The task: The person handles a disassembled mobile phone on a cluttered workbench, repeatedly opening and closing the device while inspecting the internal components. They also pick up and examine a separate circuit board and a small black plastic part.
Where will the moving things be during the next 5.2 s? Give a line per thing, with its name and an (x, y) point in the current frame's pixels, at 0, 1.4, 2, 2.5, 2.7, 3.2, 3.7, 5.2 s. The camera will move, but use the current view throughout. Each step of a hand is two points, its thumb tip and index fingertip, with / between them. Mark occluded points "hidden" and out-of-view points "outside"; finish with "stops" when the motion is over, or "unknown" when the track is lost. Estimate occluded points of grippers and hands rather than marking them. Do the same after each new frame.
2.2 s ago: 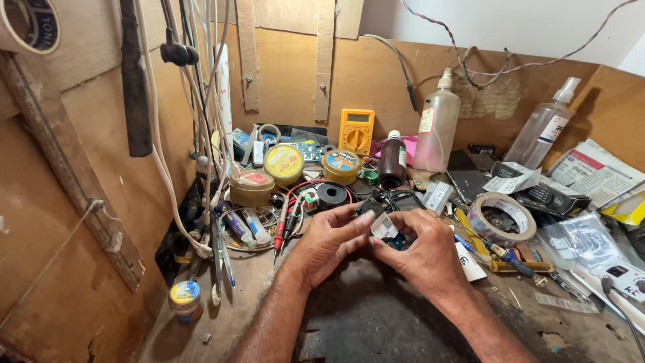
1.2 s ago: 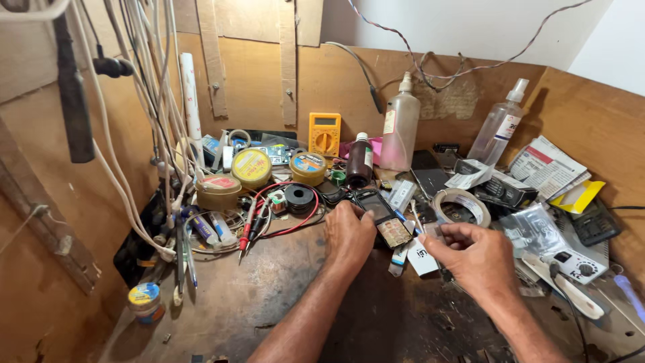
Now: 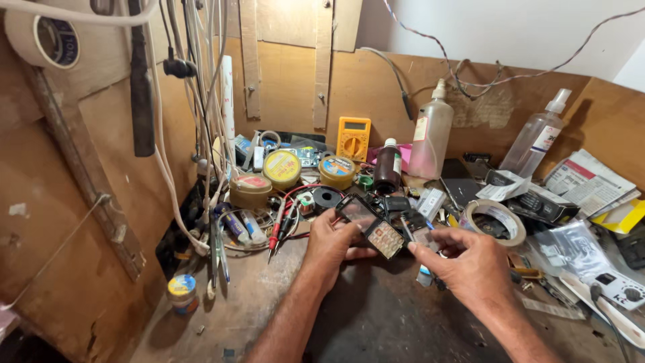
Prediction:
phone circuit board with white label: (419, 236) (379, 229) (378, 229) (378, 228) (379, 229) (379, 230) (377, 229) (363, 226)
left hand: (361, 223)/(362, 212) (346, 205)/(362, 204) (346, 204)/(363, 205) (347, 203)/(363, 207) (349, 204)/(364, 209) (348, 205)/(362, 208) (348, 205)/(361, 209) (352, 219)/(340, 202)
right hand: (415, 248)/(433, 236) (371, 239)/(385, 230) (371, 236)/(383, 227) (373, 237)/(382, 227) (373, 237)/(382, 228) (371, 238)/(384, 228) (367, 238)/(383, 228) (395, 234)/(387, 228)

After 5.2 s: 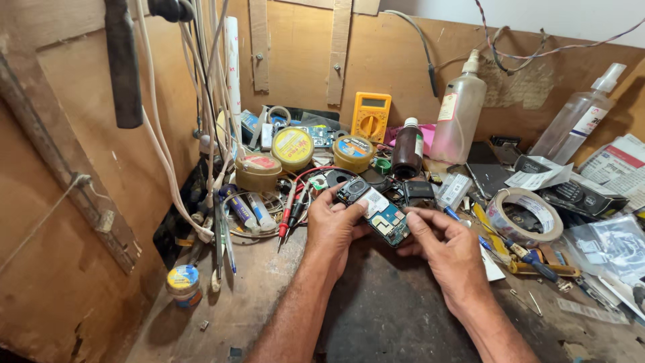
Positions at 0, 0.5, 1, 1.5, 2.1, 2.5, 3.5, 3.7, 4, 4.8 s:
left hand: (365, 203)/(352, 184) (371, 203)/(357, 183) (365, 202)/(351, 183) (376, 204)/(354, 182) (376, 203)/(359, 178) (355, 185)/(359, 176) stops
right hand: (411, 220)/(402, 214) (406, 227)/(398, 224) (419, 223)/(398, 232) (403, 236)/(394, 232) (400, 237)/(392, 232) (404, 232)/(399, 225) (379, 211)/(382, 205) (379, 208)/(378, 205) (387, 205)/(386, 201) (373, 209)/(378, 203)

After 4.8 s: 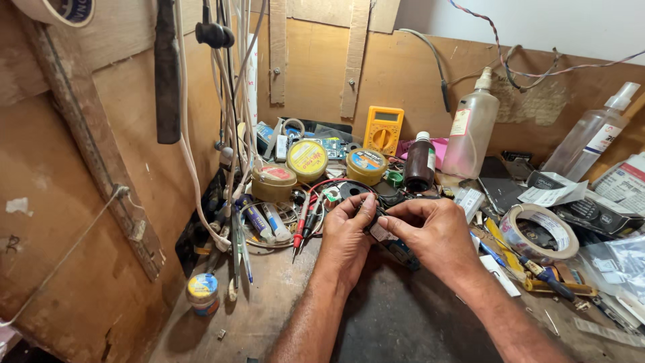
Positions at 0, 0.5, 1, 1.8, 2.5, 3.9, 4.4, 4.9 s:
phone circuit board with white label: (384, 231) (384, 229) (385, 228) (385, 219) (377, 219) (387, 229) (393, 223) (392, 224)
black phone front housing with keypad: (386, 239) (386, 237) (385, 234) (382, 223) (375, 222) (386, 232) stops
black plastic phone back frame: (432, 209) (432, 209) (432, 209) (432, 209) (432, 209) (415, 210) (393, 222) (392, 222)
left hand: (369, 197)/(374, 196) (369, 196)/(373, 195) (369, 193)/(373, 192) (373, 206)/(366, 198) (379, 217)/(366, 193) (347, 187)/(383, 196) (351, 187)/(379, 197) (360, 188)/(378, 201)
right hand: (384, 222)/(388, 216) (387, 225)/(390, 216) (397, 234)/(399, 227) (417, 232)/(408, 233) (404, 241)/(398, 240) (402, 233)/(428, 209) (388, 246)/(412, 215) (383, 249)/(409, 219)

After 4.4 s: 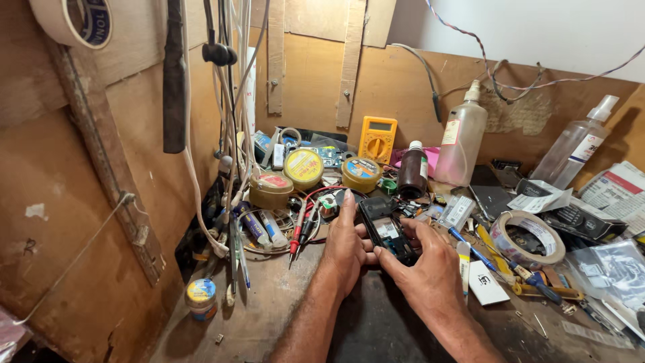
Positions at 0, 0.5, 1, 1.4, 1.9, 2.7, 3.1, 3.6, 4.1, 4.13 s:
phone circuit board with white label: (387, 231) (386, 232) (384, 230) (384, 229) (397, 239) (399, 245) stops
black plastic phone back frame: (387, 229) (386, 230) (384, 229) (384, 229) (396, 241) (400, 248) stops
left hand: (346, 195)/(374, 205) (355, 196)/(372, 209) (363, 203)/(373, 203) (366, 208)/(372, 202) (381, 214)/(385, 205) (382, 212)/(389, 220) (385, 213)/(392, 220) (388, 214)/(392, 219) stops
right hand: (382, 253)/(405, 223) (377, 256)/(402, 227) (378, 264)/(405, 235) (376, 268)/(406, 237) (405, 207)/(398, 214) (397, 210)/(399, 219) stops

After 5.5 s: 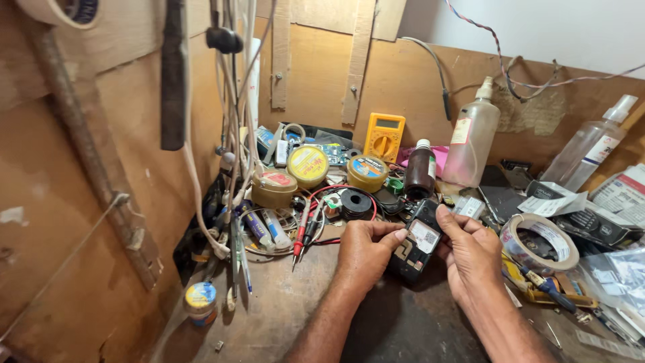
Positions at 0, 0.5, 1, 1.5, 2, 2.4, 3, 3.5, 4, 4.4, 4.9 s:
black phone front housing with keypad: hidden hidden hidden hidden (402, 227) (404, 229) (394, 235) (397, 231) (400, 227) (397, 211) (404, 215)
black plastic phone back frame: (418, 241) (418, 241) (427, 236) (418, 233) (401, 233) (403, 236) (394, 241) (397, 239) (400, 234) (400, 228) (406, 221)
left hand: (405, 233)/(404, 228) (390, 230)/(398, 230) (395, 241)/(399, 231) (394, 234)/(394, 226) (368, 230)/(378, 214) (377, 232)/(381, 217) (366, 240)/(386, 223) (383, 239)/(382, 211) (383, 237)/(386, 218) (389, 226)/(385, 204) (383, 236)/(380, 214)
right hand: (446, 211)/(442, 214) (441, 213)/(436, 213) (453, 215)/(453, 214) (445, 220)/(446, 215) (418, 240)/(420, 225) (416, 245)/(417, 229) (401, 242)/(403, 232) (401, 239)/(403, 226) (412, 233)/(413, 222) (409, 232)/(420, 210) (428, 227)/(431, 209)

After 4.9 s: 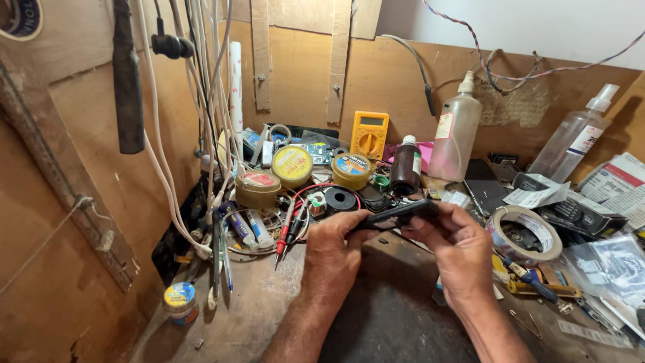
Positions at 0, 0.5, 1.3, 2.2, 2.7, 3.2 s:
black phone front housing with keypad: (393, 212) (389, 228) (385, 227) hidden hidden hidden
black plastic phone back frame: (395, 218) (389, 233) (385, 232) (364, 231) (360, 225) (364, 225)
left hand: (373, 233)/(369, 212) (359, 236)/(370, 217) (368, 235)/(370, 219) (349, 214)/(337, 192) (337, 212)/(328, 195) (342, 211)/(331, 191)
right hand: (417, 223)/(420, 205) (395, 242)/(398, 224) (389, 238)/(395, 222) (391, 230)/(387, 219) (371, 239)/(377, 218) (360, 255)/(381, 219)

